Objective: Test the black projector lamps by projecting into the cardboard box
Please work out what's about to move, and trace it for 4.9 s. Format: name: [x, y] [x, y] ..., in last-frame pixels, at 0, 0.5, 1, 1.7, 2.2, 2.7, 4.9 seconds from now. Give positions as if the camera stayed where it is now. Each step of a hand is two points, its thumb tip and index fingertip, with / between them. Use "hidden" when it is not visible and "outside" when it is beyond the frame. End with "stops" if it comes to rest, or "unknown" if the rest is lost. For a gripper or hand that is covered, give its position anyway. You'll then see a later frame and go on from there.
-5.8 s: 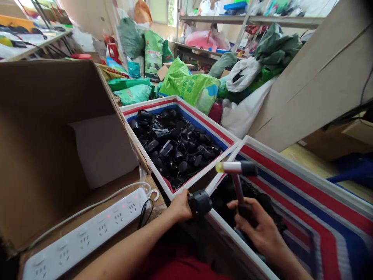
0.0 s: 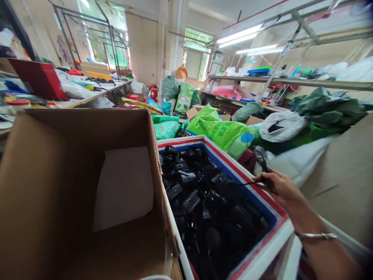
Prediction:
black projector lamp: [224, 185] outside outside hidden hidden outside outside

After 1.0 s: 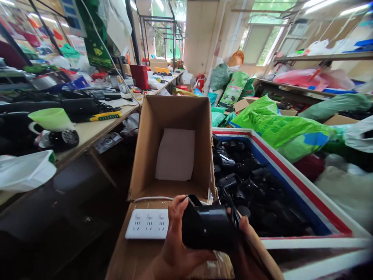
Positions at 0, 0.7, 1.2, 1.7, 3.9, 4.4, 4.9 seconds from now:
black projector lamp: [207, 227] [195, 264] [200, 263] [192, 257] [169, 184] [187, 196] [203, 215]
left hand: [212, 256]/[184, 198] [181, 254]/[184, 229] outside/[191, 260] unknown
right hand: [232, 217]/[220, 212] [209, 252]/[207, 234] [221, 209]/[218, 204] [203, 202]/[199, 203] unknown

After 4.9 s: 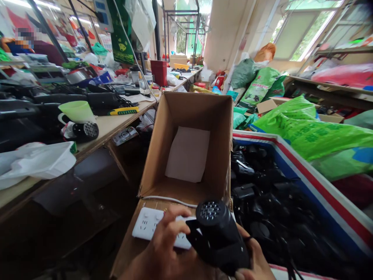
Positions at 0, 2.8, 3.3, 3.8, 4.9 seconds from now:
black projector lamp: hidden [275, 191] [265, 279] [212, 277] [162, 211]
left hand: [194, 242]/[193, 234] [244, 214]/[223, 186] outside/[271, 266] outside/[197, 265] [136, 187]/[141, 198]
right hand: [240, 273]/[227, 221] outside [292, 276]/[289, 247] [340, 272]/[350, 264] [223, 232]/[222, 233]

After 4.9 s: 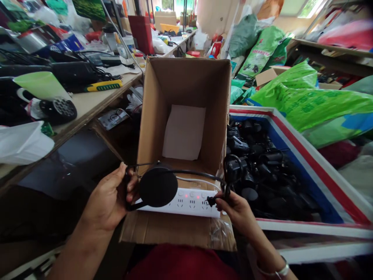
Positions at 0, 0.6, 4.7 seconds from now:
black projector lamp: [158, 187] [163, 178] [207, 190]
left hand: [127, 167]/[132, 176] [137, 158]/[139, 171] [203, 217]/[198, 215]
right hand: [217, 198]/[216, 199] [211, 199]/[206, 204] [220, 212]/[209, 187]

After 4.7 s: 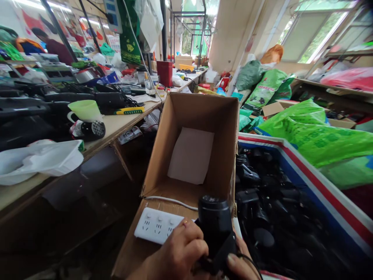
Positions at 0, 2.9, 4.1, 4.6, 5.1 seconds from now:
black projector lamp: hidden [304, 232] [201, 203] [194, 226] [174, 187]
left hand: [211, 261]/[206, 257] [216, 236]/[210, 221] [184, 217]/[183, 207] [164, 235]/[170, 221] [154, 213]/[156, 202]
right hand: [230, 257]/[217, 222] outside/[349, 228] unknown

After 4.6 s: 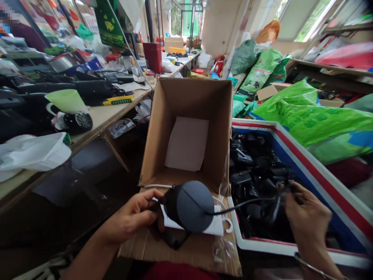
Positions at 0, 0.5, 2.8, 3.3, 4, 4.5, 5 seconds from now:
black projector lamp: [189, 206] [170, 173] [180, 177] [181, 172] [196, 190] [206, 217] [212, 223]
left hand: [162, 216]/[167, 204] [150, 198]/[152, 188] [163, 178]/[164, 168] [166, 176]/[167, 170] [179, 198]/[180, 195] [197, 227]/[189, 217] [205, 232]/[201, 223]

